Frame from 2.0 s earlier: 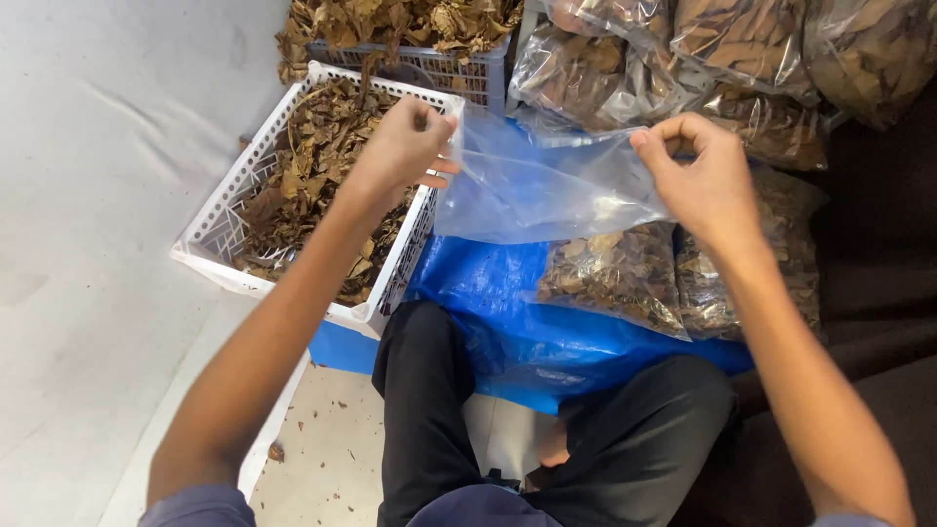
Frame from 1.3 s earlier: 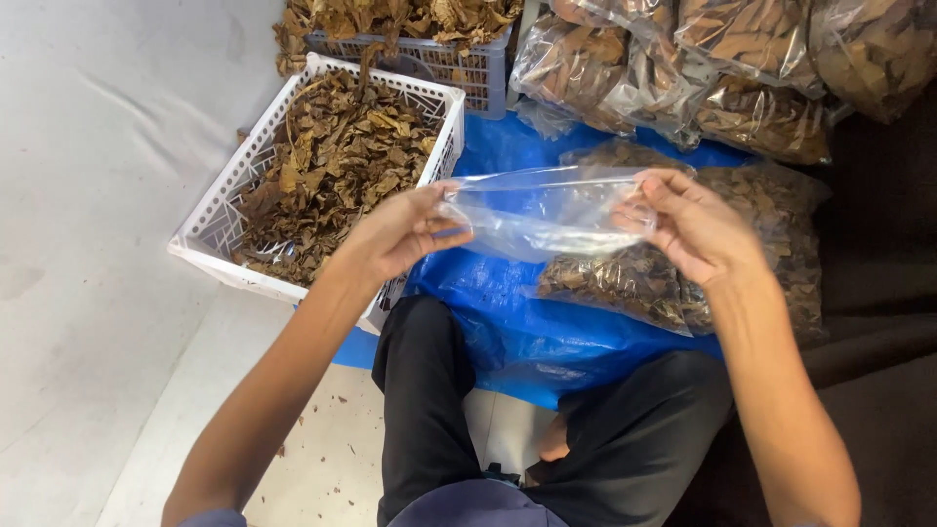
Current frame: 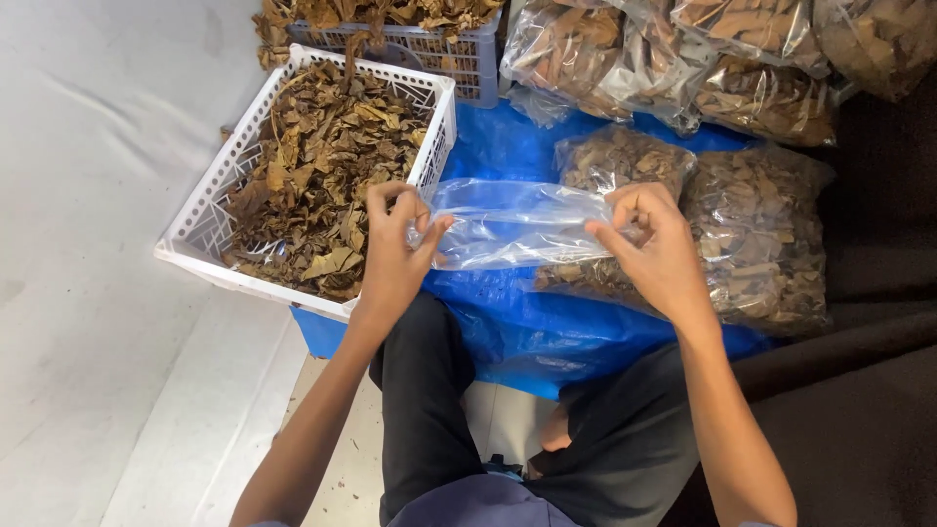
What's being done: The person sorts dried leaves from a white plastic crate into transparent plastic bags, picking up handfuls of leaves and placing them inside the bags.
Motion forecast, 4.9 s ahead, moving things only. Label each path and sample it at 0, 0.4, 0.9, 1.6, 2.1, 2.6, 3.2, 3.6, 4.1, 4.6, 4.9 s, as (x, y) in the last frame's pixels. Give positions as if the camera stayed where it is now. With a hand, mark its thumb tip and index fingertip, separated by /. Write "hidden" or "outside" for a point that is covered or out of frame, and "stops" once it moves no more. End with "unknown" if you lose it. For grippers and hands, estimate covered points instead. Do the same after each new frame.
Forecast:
clear plastic bag: (515, 225) (521, 235) (519, 239) (502, 245) (510, 260) (501, 301) (518, 281) (502, 263) (517, 270) (513, 235) (518, 242)
left hand: (456, 221)/(418, 235) (450, 206)/(434, 218) (443, 232)/(465, 239) (424, 265)/(444, 210) (404, 277)/(429, 247) (429, 301)/(451, 278) (443, 293)/(439, 288) (425, 265)/(458, 256) (449, 260)/(470, 242) (444, 257)/(446, 205) (454, 245)/(478, 215)
right hand: (587, 225)/(613, 226) (605, 199)/(605, 207) (598, 235)/(571, 243) (588, 275)/(555, 234) (573, 266)/(588, 256) (568, 292)/(575, 277) (608, 293)/(618, 284) (578, 270)/(546, 288) (582, 297)/(561, 267) (568, 267)/(578, 222) (583, 238)/(553, 220)

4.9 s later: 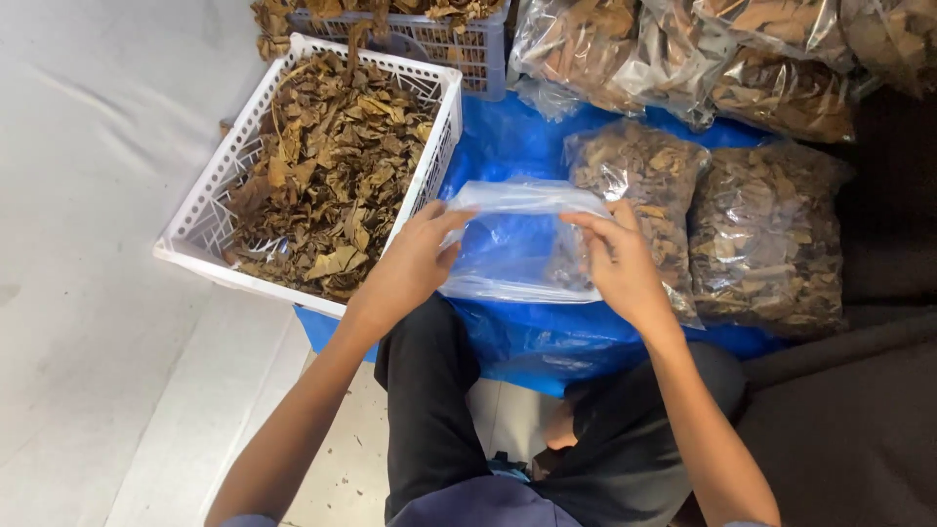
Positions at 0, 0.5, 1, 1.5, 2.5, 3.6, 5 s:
clear plastic bag: (523, 242) (516, 261) (507, 263) (503, 266) (544, 189) (507, 257) (506, 272)
left hand: (457, 246)/(481, 215) (435, 256)/(452, 222) (397, 230)/(381, 213) (412, 258)/(444, 272) (431, 196)/(464, 157) (465, 273)/(424, 191) (454, 304)/(434, 258)
right hand: (590, 237)/(560, 219) (598, 238)/(598, 229) (617, 247)/(628, 246) (549, 291)/(561, 289) (601, 221)/(627, 209) (555, 283)/(557, 227) (561, 284)/(565, 247)

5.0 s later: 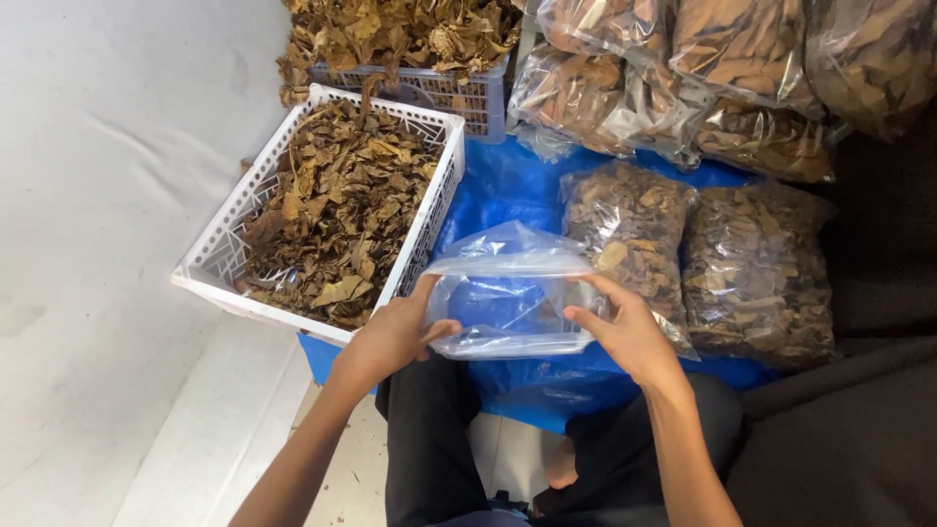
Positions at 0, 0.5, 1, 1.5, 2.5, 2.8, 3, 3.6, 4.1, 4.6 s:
clear plastic bag: (509, 297) (502, 290) (516, 315) (510, 304) (519, 283) (513, 307) (521, 264) (514, 292) (508, 276) (510, 302)
left hand: (460, 326)/(443, 283) (423, 295)/(414, 261) (448, 289)/(443, 270) (440, 301)/(449, 286) (447, 284)/(470, 298) (471, 331)/(482, 278) (431, 290)/(463, 225) (454, 314)/(458, 260) (442, 283)/(442, 239) (415, 290)/(427, 280)
right hand: (561, 309)/(566, 275) (599, 294)/(596, 263) (596, 304)/(592, 301) (549, 290)/(579, 265) (589, 280)/(566, 303) (551, 343)/(544, 287) (574, 278)/(579, 242) (572, 314)/(561, 297) (597, 268)/(603, 261) (615, 295)/(615, 308)

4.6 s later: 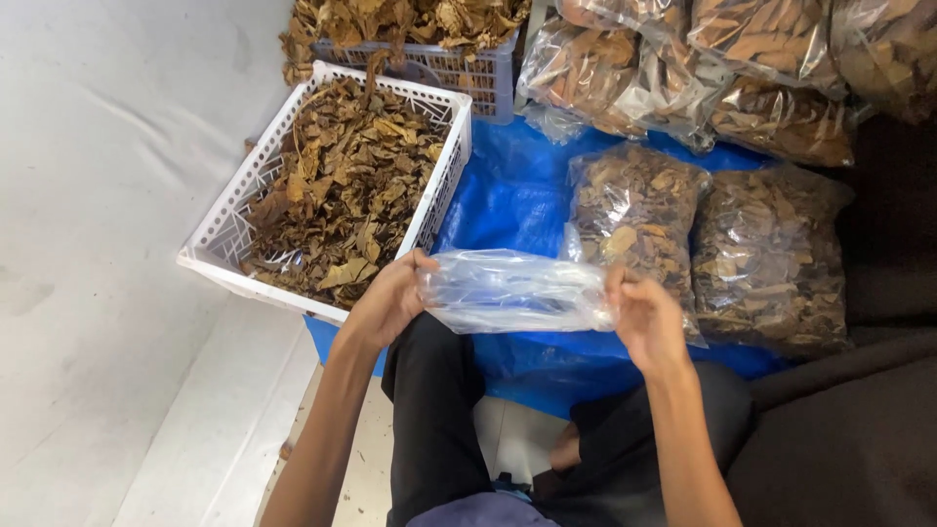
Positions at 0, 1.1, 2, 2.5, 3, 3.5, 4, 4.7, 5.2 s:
clear plastic bag: (515, 291) (502, 291) (534, 243) (527, 185) (526, 207) (511, 213) (509, 216) (519, 214) (511, 223)
left hand: (419, 277)/(432, 268) (435, 284)/(456, 306) (456, 242)/(465, 222) (479, 212)/(477, 179) (464, 223)/(481, 201) (455, 237)/(464, 220) (465, 246)/(470, 217) (508, 249)/(490, 224) (525, 247)/(491, 229)
right hand: (623, 285)/(623, 299) (575, 298)/(548, 295) (588, 271)/(602, 225) (567, 203)/(577, 171) (574, 234)/(558, 208) (546, 249)/(539, 228) (547, 248)/(540, 225) (547, 163)/(535, 159) (553, 198)/(567, 176)

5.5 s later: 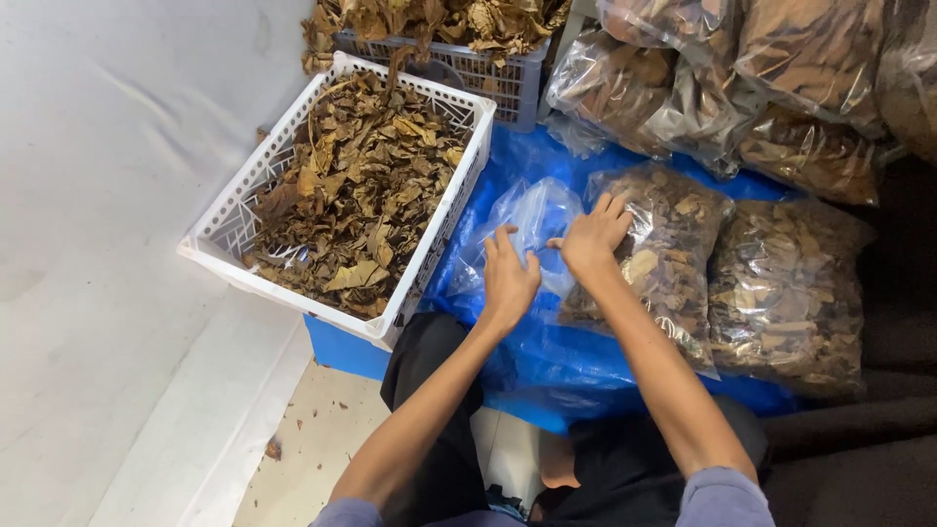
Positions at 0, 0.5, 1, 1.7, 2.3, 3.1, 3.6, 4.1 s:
clear plastic bag: (527, 231) (556, 218) (553, 223) (546, 217) stops
handful of dried leaves: hidden hidden hidden hidden hidden (342, 166) (367, 145) (369, 149)
left hand: (531, 256)/(515, 230) (530, 249)/(518, 234) (499, 239)/(491, 213) (298, 172)/(271, 164) (316, 174)/(297, 178) (299, 153)/(308, 157) (338, 134)/(349, 145) (342, 133)/(339, 136)
right hand: (549, 242)/(590, 225) (596, 207)/(613, 208) (592, 209)/(616, 212) (363, 172)/(374, 133) (360, 176)/(366, 146) (361, 155)/(356, 132) (367, 153)/(361, 135) (381, 134)/(388, 129)

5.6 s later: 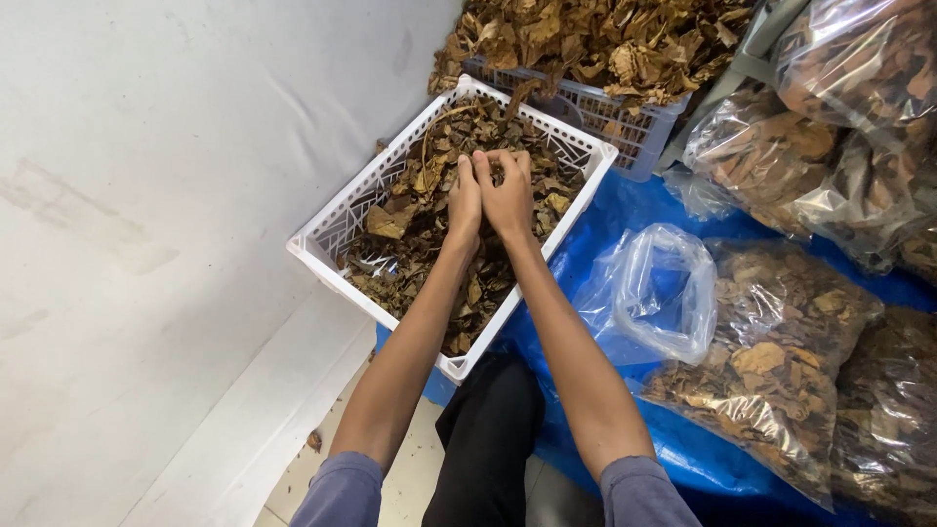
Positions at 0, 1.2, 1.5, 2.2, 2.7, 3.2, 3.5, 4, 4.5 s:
handful of dried leaves: (488, 176) (475, 197) (480, 195) (619, 225) (665, 306) (640, 296) (627, 337) (638, 323) (628, 307)
left hand: (466, 152)/(473, 166) (443, 171)/(474, 184) (442, 174)/(466, 194) (610, 192)/(625, 201) (691, 257)/(652, 271) (682, 253)/(632, 236) (707, 254)/(653, 216) (638, 281)/(621, 273) (598, 291)/(586, 256)
right hand: (479, 154)/(482, 161) (480, 163)/(481, 172) (491, 167)/(491, 173) (637, 204)/(634, 201) (683, 252)/(671, 262) (664, 248)/(664, 258) (661, 257)/(676, 250) (663, 280)/(677, 254) (697, 271)/(710, 268)

